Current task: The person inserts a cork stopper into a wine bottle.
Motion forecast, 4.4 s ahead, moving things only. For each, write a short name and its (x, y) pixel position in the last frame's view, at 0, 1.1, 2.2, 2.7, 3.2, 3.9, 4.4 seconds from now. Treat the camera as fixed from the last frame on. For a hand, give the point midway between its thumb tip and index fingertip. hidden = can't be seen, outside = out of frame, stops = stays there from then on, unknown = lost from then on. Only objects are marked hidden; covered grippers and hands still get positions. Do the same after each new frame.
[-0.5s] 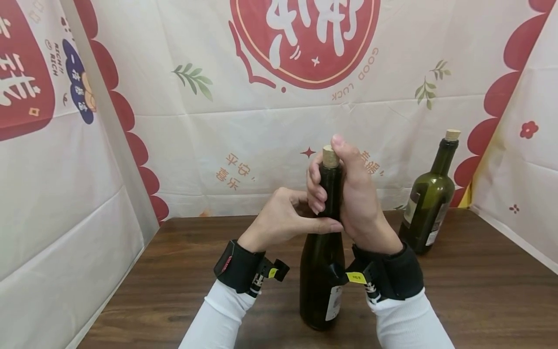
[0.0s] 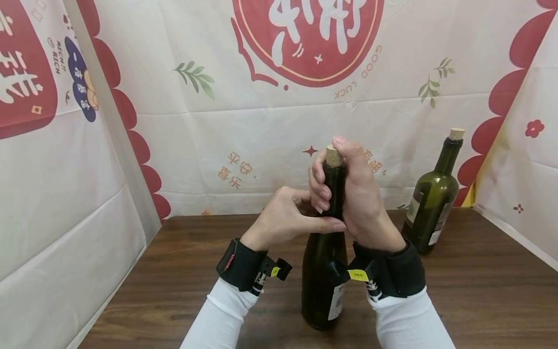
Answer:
dark green wine bottle with white label: (325, 254) (326, 256) (331, 251) (360, 235) (397, 228) (438, 221) (460, 219)
tan cork stopper: (333, 155) (333, 155) (341, 151) (372, 140) (419, 131) (470, 128) (502, 127)
left hand: (343, 222) (346, 222) (346, 213) (320, 188) (301, 183) (293, 189) (294, 192)
right hand: (338, 161) (331, 162) (336, 182) (365, 165) (413, 152) (463, 144) (491, 139)

